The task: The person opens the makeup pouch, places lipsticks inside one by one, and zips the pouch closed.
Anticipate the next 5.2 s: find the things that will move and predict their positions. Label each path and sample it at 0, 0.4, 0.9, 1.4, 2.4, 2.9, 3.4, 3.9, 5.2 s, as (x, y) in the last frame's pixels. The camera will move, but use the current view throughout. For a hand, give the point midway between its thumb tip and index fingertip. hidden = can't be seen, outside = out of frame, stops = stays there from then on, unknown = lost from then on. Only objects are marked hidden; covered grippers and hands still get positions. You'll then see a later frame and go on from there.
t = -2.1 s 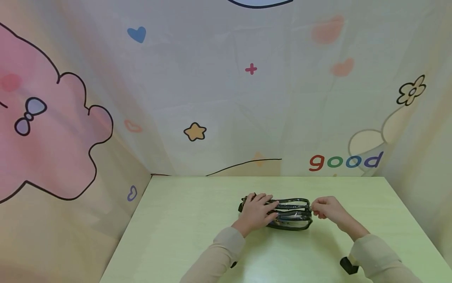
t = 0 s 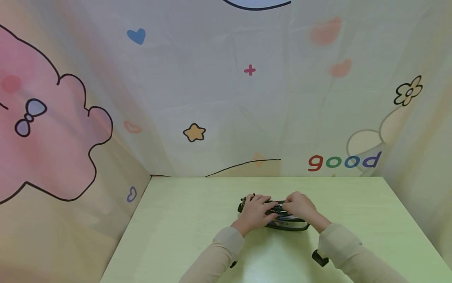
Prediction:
left hand: (276, 204) (276, 204) (275, 202) (269, 201) (269, 201) (265, 199) (264, 197) (274, 197) (288, 206)
right hand: (285, 205) (282, 204) (280, 205) (289, 205) (293, 197) (294, 203) stops

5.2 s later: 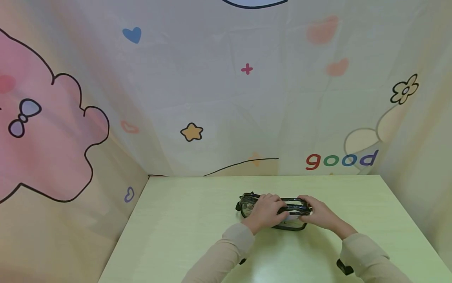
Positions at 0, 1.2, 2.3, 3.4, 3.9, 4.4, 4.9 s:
left hand: (286, 205) (285, 208) (271, 204) (266, 200) (261, 197) (257, 197) (252, 195)

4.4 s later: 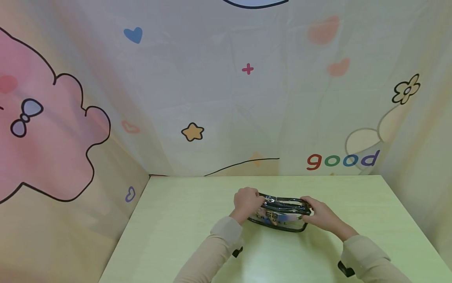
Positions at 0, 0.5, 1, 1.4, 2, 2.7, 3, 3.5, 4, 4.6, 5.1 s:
left hand: (257, 197) (252, 195) (241, 193) (239, 194) (235, 193) (228, 195) (229, 196) (229, 199) (231, 203) stops

